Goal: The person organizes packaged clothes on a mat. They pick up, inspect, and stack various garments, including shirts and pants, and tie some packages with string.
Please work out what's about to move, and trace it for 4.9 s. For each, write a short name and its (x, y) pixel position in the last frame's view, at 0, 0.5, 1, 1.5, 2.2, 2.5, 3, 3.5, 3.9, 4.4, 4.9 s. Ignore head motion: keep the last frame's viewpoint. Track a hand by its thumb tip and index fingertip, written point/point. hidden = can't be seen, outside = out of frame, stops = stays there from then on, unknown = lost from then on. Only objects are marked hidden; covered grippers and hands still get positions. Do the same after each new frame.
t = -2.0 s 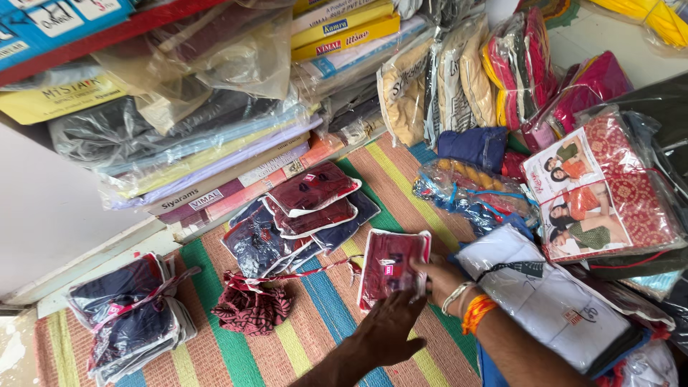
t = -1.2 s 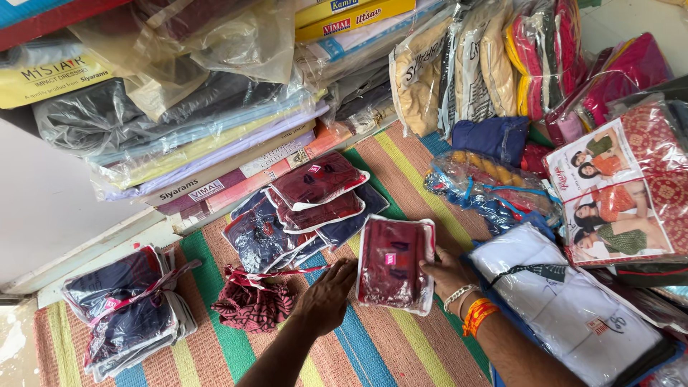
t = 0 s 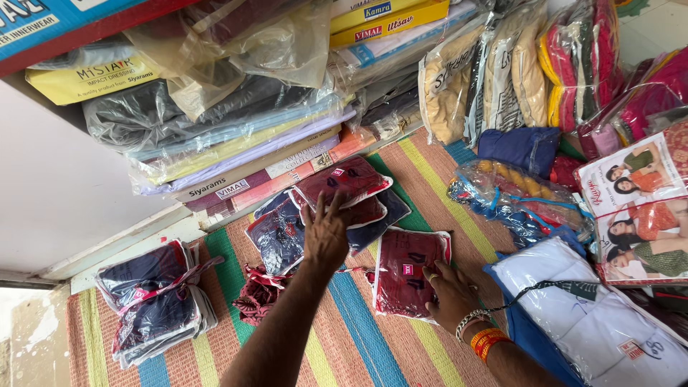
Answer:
maroon garment in clear packet: (343, 183) (361, 184) outside outside (660, 333) (541, 251) (535, 244) (462, 266) (501, 306) (468, 260) (423, 193)
left hand: (334, 224)/(339, 223) (339, 190)/(347, 190) unknown
right hand: (428, 307)/(426, 269) (412, 248)/(419, 230) outside/(586, 293) outside outside (623, 339)/(621, 248) (575, 290)/(592, 224) (493, 312)/(511, 257) (554, 383)/(570, 299) (512, 312)/(530, 241) (450, 244)/(469, 203)

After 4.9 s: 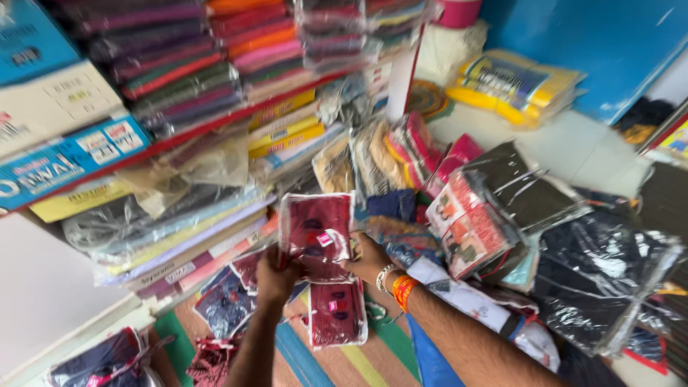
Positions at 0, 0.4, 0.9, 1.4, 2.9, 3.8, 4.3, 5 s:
maroon garment in clear packet: (318, 236) (339, 285) (338, 299) (339, 293) (340, 314) hidden hidden hidden
maroon garment in clear packet: (249, 269) (249, 269) (249, 269) (249, 269) (314, 223) (337, 291) (341, 296) (339, 312)
left hand: (296, 262)/(293, 255) (320, 306)/(319, 294) (320, 321)/(314, 306) (328, 310)/(314, 288) (309, 250)/(306, 244) (319, 283)/(318, 287) (320, 293)/(315, 285) (339, 299)/(337, 292)
right hand: (343, 265)/(351, 238) (362, 313)/(367, 295) (357, 332)/(366, 302) (351, 325)/(358, 285) (330, 257)/(329, 256) (353, 292)/(354, 286) (359, 309)/(370, 284) (354, 314)/(342, 291)

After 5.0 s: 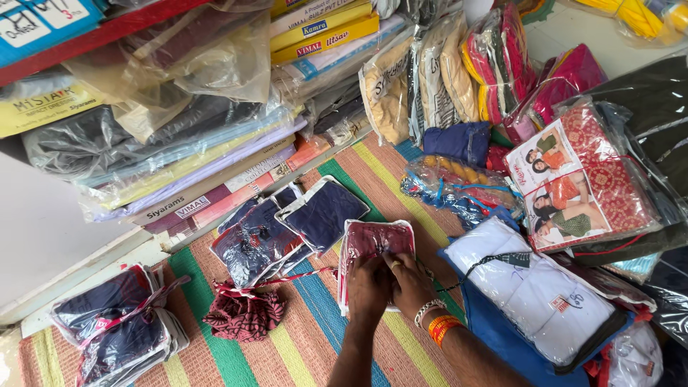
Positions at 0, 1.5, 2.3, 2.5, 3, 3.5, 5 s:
navy garment in clear packet: (324, 213) (476, 253) (512, 307) outside outside (387, 288) (355, 272)
left hand: (383, 267)/(380, 257) (342, 181)/(316, 188) (418, 271)/(388, 227) (448, 304)/(425, 268) (400, 258)/(409, 265) (352, 273)/(342, 253) (289, 273)/(294, 247)
right hand: (398, 285)/(385, 255) (542, 206)/(509, 200) (498, 264)/(484, 237) (512, 300)/(491, 261) (483, 258)/(480, 231) (413, 262)/(408, 244) (379, 292)/(380, 257)

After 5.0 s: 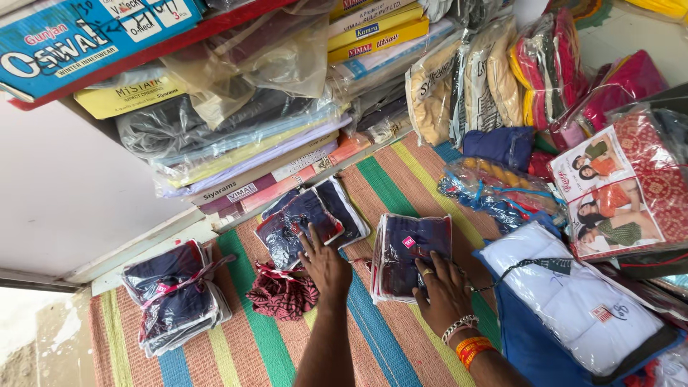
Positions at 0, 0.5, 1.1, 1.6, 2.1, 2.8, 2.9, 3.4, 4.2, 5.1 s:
navy garment in clear packet: (297, 228) (310, 200) (323, 136) (316, 180) (361, 158) (437, 252) (438, 256) (422, 256) (418, 260) (418, 260)
red and white cloth string: (360, 260) (360, 260) (377, 272) (380, 275) (369, 264) (328, 274) stops
left hand: (328, 265)/(333, 241) (316, 210)/(314, 210) (342, 172)/(325, 172) (325, 198)/(310, 193) (361, 174)/(349, 162) (402, 224)/(377, 210) (409, 243)/(396, 232) (395, 251)/(389, 242) (419, 253)/(378, 239) (339, 267)/(331, 245)
right hand: (415, 291)/(418, 257) (402, 277)/(414, 238) (350, 307)/(346, 290) (407, 296)/(414, 284) (345, 285)/(337, 273) (464, 244)/(444, 238) (462, 254)/(445, 246) (444, 270)/(459, 239) (444, 267)/(467, 246) (426, 277)/(428, 254)

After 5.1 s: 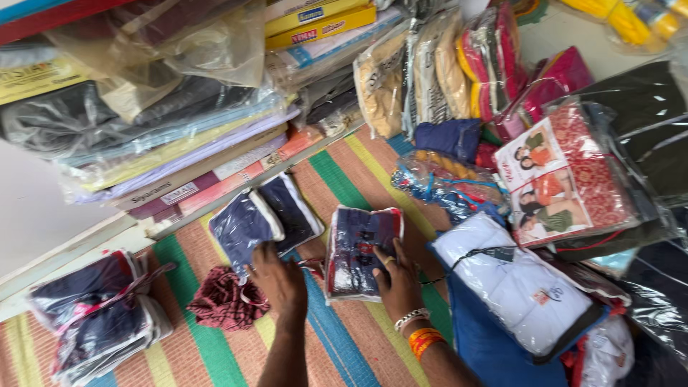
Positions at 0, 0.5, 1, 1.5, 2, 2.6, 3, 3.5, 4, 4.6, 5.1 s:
navy garment in clear packet: (245, 229) (245, 229) (243, 233) (322, 209) (365, 252) (371, 249) (363, 249) stops
navy garment in clear packet: (290, 210) (290, 210) (290, 210) (290, 210) (290, 210) (290, 210) (290, 210) (290, 210) (290, 210) (289, 191) (375, 214)
left hand: (284, 266)/(275, 243) (306, 276)/(303, 256) (262, 238)/(262, 237) (300, 220)/(265, 198) (340, 245)/(328, 234) (351, 251)/(324, 230) (310, 242)/(301, 236) (298, 269)/(303, 238) (290, 250)/(297, 220) (258, 197)/(256, 198) (335, 219)/(285, 179)
right hand: (374, 270)/(375, 247) (367, 271)/(361, 240) (355, 277)/(349, 254) (371, 225)/(347, 223) (388, 257)/(383, 235) (397, 261)/(407, 233) (364, 276)/(368, 243) (360, 279)/(367, 245) (361, 281)/(368, 248) (354, 273)/(368, 240) (414, 210)/(410, 195)

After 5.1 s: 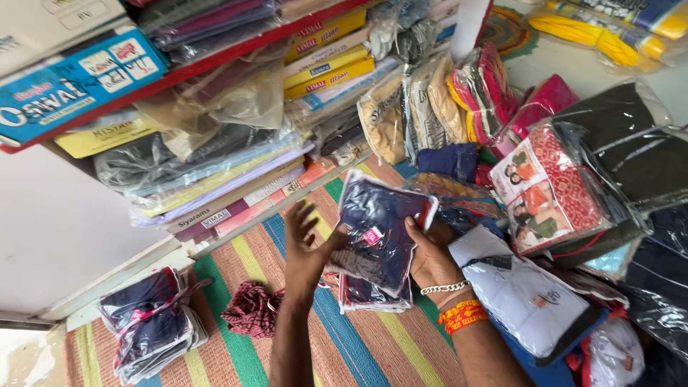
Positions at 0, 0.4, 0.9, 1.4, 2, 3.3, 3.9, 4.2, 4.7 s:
navy garment in clear packet: (381, 229) (383, 259) (385, 262) (379, 264) stops
red and white cloth string: (326, 282) (326, 282) (326, 282) (326, 282) (307, 276) (213, 192) (375, 281) (376, 268) (418, 216)
left hand: (344, 232)/(304, 202) (367, 244)/(363, 249) (371, 251)/(344, 236) (370, 254)/(362, 240) (318, 278)/(317, 283) (221, 171)/(222, 177) (406, 221)/(394, 216) (424, 190)/(403, 193) (406, 203)/(396, 208)
right hand: (408, 222)/(406, 210) (402, 255)/(405, 237) (404, 269)/(413, 241) (400, 267)/(408, 243) (399, 267)/(402, 254) (429, 220)/(421, 233) (409, 206)/(404, 213) (407, 224)/(396, 212) (422, 179)/(407, 186)

